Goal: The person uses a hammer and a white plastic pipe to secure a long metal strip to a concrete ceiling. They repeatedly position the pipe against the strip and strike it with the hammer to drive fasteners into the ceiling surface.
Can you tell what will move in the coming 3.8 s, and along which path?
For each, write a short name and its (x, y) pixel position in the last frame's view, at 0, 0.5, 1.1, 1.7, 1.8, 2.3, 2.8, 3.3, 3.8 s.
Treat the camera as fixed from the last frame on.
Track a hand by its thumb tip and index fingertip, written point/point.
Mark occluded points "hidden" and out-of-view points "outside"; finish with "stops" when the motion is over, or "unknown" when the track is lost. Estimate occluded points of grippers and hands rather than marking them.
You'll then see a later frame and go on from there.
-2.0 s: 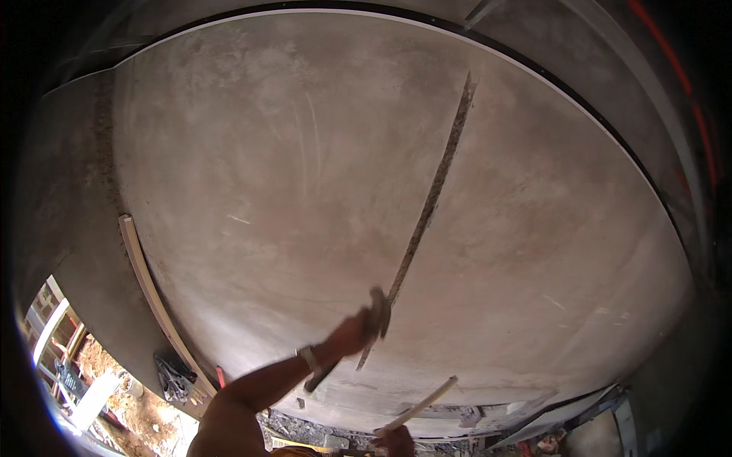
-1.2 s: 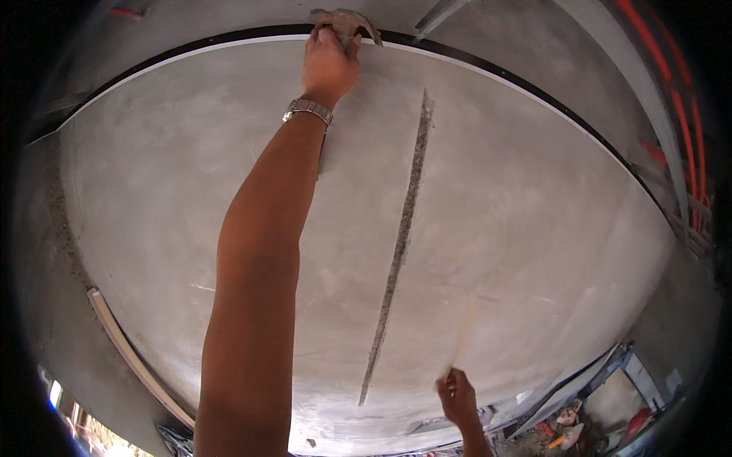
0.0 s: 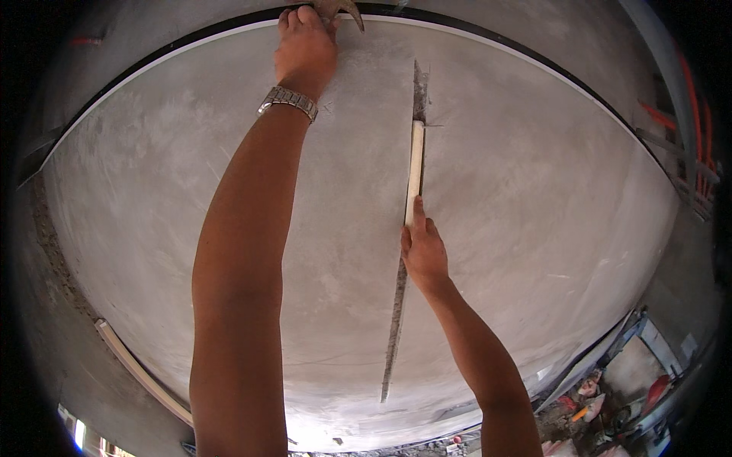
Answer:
claw hammer: (335, 11) hidden hidden hidden hidden hidden (268, 134) (328, 296) (414, 439)
short white plastic pipe with nail: (415, 177) (410, 191) (411, 204) (414, 206) (414, 206) (409, 213) (436, 360) outside (452, 433)
left hand: (329, 23)/(309, 10) (326, 14)/(309, 6) (326, 9)/outside (329, 11)/(311, 1) (331, 12)/(312, 1) (323, 15)/outside (317, 10)/(299, 3) (316, 290)/(339, 281) (430, 436)/(429, 420)
right hand: (405, 230)/(422, 199) (415, 228)/(419, 191) (413, 219)/(419, 191) (426, 211)/(424, 192) (428, 211)/(425, 192) (433, 179)/(425, 173) (456, 346)/(457, 332) outside (477, 435)/(475, 435)

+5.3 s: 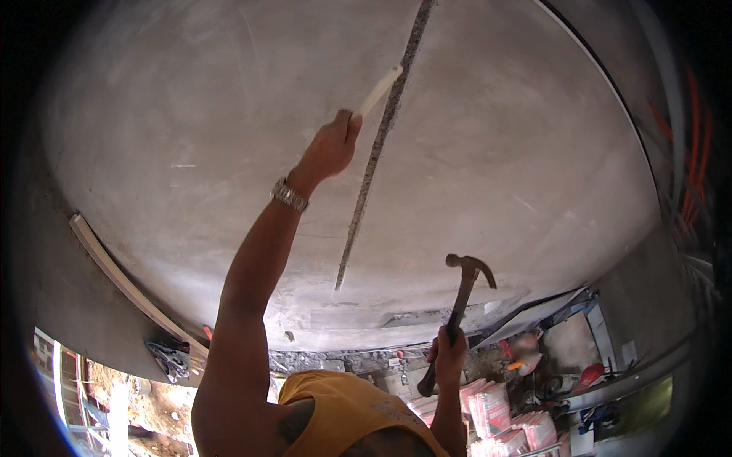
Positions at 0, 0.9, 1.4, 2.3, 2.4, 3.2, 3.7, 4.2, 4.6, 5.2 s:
claw hammer: (459, 306) (471, 66) (443, 69) (446, 84) (444, 78) (443, 76) (439, 71) (446, 92) (458, 92) (431, 93)
short white plastic pipe with nail: (373, 98) (392, 68) (393, 64) (392, 69) (392, 69) (390, 69) (387, 69) (387, 68) (385, 73) (387, 79)
left hand: (358, 118)/(351, 125) (384, 84)/(369, 86) (383, 79)/(369, 82) (380, 87)/(366, 89) (379, 85)/(365, 87) (379, 82)/(365, 84) (377, 82)/(361, 86) (376, 84)/(362, 85) (374, 91)/(362, 94) (375, 96)/(363, 98)
right hand: (442, 328)/(441, 336) (457, 89)/(470, 95) (439, 80)/(452, 89) (439, 94)/(452, 103) (436, 95)/(449, 103) (434, 93)/(445, 102) (431, 92)/(440, 102) (444, 115)/(454, 127) (450, 113)/(463, 125) (426, 104)/(439, 113)

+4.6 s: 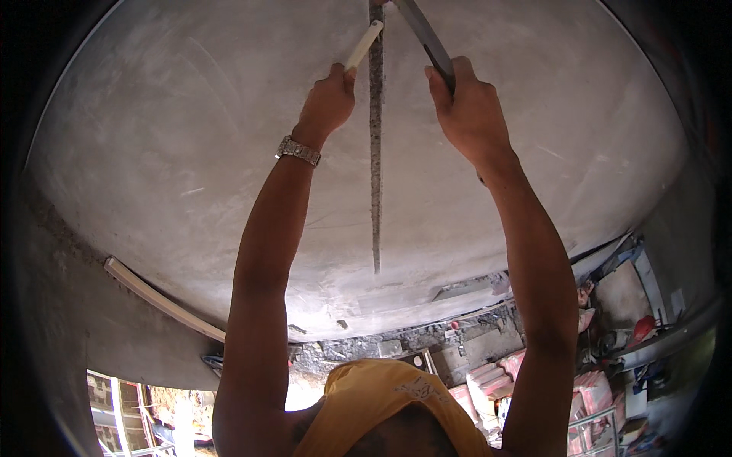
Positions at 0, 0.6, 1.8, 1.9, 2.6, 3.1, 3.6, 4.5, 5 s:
claw hammer: (433, 49) (410, 58) (406, 48) (414, 50) (437, 131) (476, 194) (474, 177) (410, 100) (393, 99)
short white plastic pipe with nail: (360, 50) (364, 56) (358, 49) (361, 50) (357, 67) (374, 69) (356, 67) (361, 61) (353, 71)
left hand: (352, 72)/(343, 78) (356, 77)/(345, 82) (349, 72)/(336, 76) (352, 71)/(339, 74) (350, 92)/(340, 88) (359, 97)/(349, 89) (341, 91)/(331, 81) stops
right hand: (431, 74)/(451, 84) (407, 71)/(426, 77) (403, 67)/(421, 72) (403, 70)/(416, 79) (425, 151)/(434, 164) (459, 215)/(463, 229) (441, 196)/(443, 203) (392, 110)/(391, 124) (381, 109)/(385, 126)

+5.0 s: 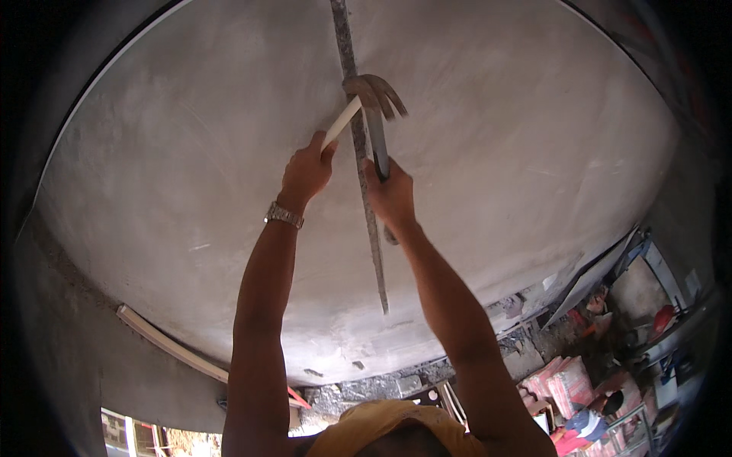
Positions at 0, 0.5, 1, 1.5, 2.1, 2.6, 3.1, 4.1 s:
claw hammer: (379, 149) (401, 150) (386, 152) (428, 186) (437, 134) (387, 97) (381, 99) (418, 94)
short white plastic pipe with nail: (340, 125) (346, 117) (338, 112) (353, 127) (333, 95) (336, 96) (340, 96) (340, 83)
left hand: (333, 142)/(326, 139) (340, 139)/(332, 144) (336, 139)/(330, 145) (343, 149)/(333, 151) (327, 120)/(319, 125) (326, 121)/(318, 126) (333, 120)/(324, 125) (330, 104)/(328, 118)
right hand: (368, 160)/(374, 176) (374, 160)/(375, 179) (370, 167)/(372, 186) (404, 203)/(404, 220) (419, 163)/(422, 169) (379, 110)/(394, 128) (375, 108)/(391, 121) (408, 117)/(428, 129)

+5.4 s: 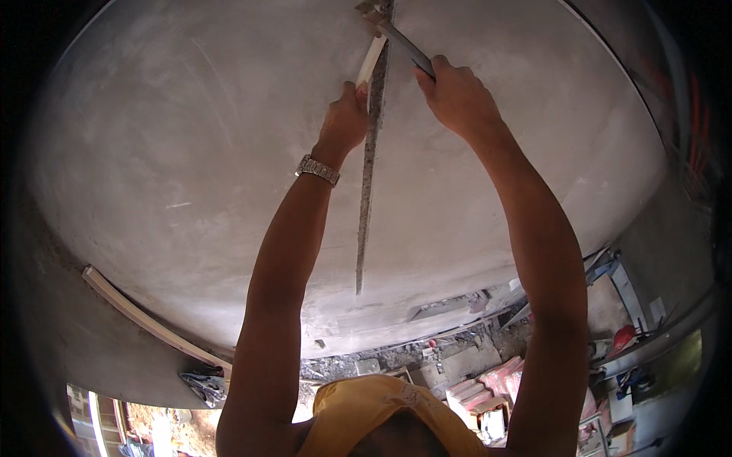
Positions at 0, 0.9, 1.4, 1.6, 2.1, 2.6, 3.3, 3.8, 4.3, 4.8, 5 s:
claw hammer: (414, 54) (419, 52) (435, 70) (441, 57) (430, 55) (452, 240) hidden hidden (456, 321) (457, 71) (421, 66)
short white plastic pipe with nail: (368, 66) (373, 56) (368, 57) (372, 61) (371, 61) (341, 155) (303, 356) (355, 99) (363, 68) stops
left hand: (366, 91)/(357, 99) (369, 77)/(356, 87) (358, 70)/(346, 84) (360, 79)/(350, 93) (361, 77)/(349, 87) (325, 189)/(324, 177) (303, 364)/(298, 374) (336, 133)/(328, 137) (348, 87)/(336, 95) stops
right hand: (417, 77)/(440, 86) (422, 75)/(441, 84) (436, 92)/(456, 108) (432, 79)/(451, 94) (421, 72)/(434, 84) (444, 264)/(449, 271) (439, 422)/(439, 428) (422, 417)/(424, 421) (451, 332)/(455, 339) (434, 94)/(445, 101) (416, 81)/(428, 93)

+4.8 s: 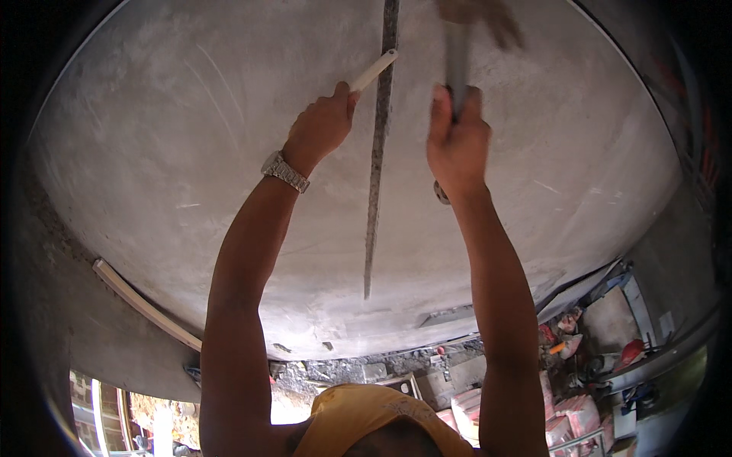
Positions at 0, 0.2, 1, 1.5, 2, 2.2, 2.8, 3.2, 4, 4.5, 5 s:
claw hammer: (457, 74) (423, 69) (431, 84) (442, 71) (430, 65) (422, 63) (422, 58) (438, 278) (482, 262) (419, 69) (427, 55)
short white plastic pipe with nail: (369, 75) (367, 73) (362, 65) (366, 71) (370, 68) (366, 65) (375, 66) (374, 96) (377, 66) (390, 84) (389, 74)
left hand: (354, 95)/(341, 101) (354, 94)/(341, 101) (348, 83)/(334, 92) (352, 91)/(337, 96) (357, 81)/(341, 88) (357, 78)/(341, 86) (364, 83)/(348, 87) (372, 126)/(361, 122) (370, 90)/(366, 102) (394, 102)/(389, 114) (394, 101)/(387, 113)
right hand: (434, 98)/(446, 105) (418, 85)/(432, 97) (423, 101)/(437, 121) (427, 86)/(438, 103) (417, 75)/(427, 91) (417, 77)/(430, 91) (411, 73)/(423, 89) (431, 291)/(434, 301) (474, 283)/(480, 281) (424, 85)/(447, 78) (433, 78)/(459, 76)

